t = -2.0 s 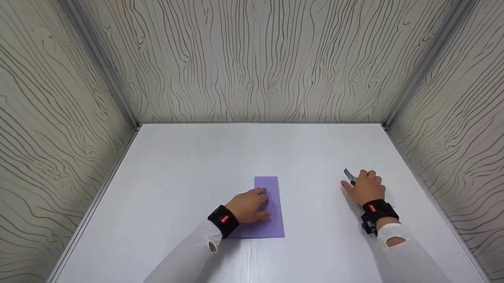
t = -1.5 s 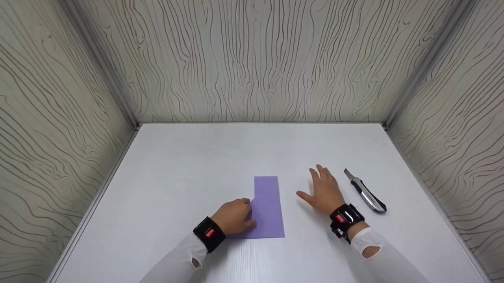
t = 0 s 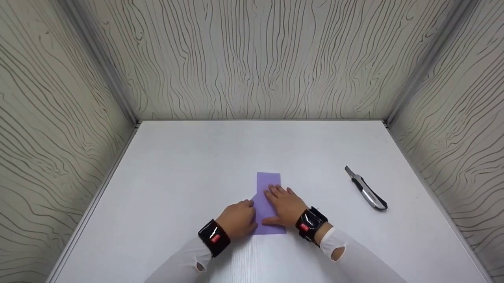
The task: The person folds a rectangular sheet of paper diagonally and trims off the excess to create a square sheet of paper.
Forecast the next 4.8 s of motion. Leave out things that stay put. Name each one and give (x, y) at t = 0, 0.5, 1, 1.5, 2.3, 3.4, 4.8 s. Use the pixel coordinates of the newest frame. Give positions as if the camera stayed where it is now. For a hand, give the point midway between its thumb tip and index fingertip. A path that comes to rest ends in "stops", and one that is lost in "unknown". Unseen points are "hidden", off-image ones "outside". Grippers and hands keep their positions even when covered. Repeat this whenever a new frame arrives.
narrow purple paper strip: (269, 202) (281, 197) (304, 195) (318, 194) (319, 188) stops
large creased purple paper sheet: (254, 211) (263, 210) (266, 207) (268, 207) (268, 204) (268, 201) (279, 202)
left hand: (260, 226) (259, 224) (258, 219) (265, 220) (264, 221) (263, 219) (272, 214)
right hand: (270, 213) (280, 207) (305, 203) (316, 198) (286, 199) (278, 213) (289, 198)

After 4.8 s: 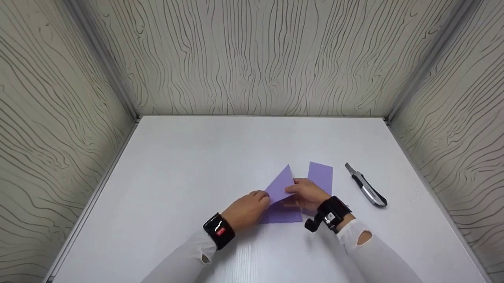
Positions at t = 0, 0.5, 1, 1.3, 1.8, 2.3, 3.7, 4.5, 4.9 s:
large creased purple paper sheet: (280, 198) (275, 192) (274, 192) (273, 191) (269, 184) (266, 190) (264, 195) stops
left hand: (272, 210) (262, 190) (267, 191) (262, 189) (250, 183) (252, 191) (263, 210) (254, 220) (248, 225)
right hand: (289, 194) (294, 189) (288, 186) (291, 188) (294, 192) (299, 204) (281, 205) (287, 188) (291, 183)

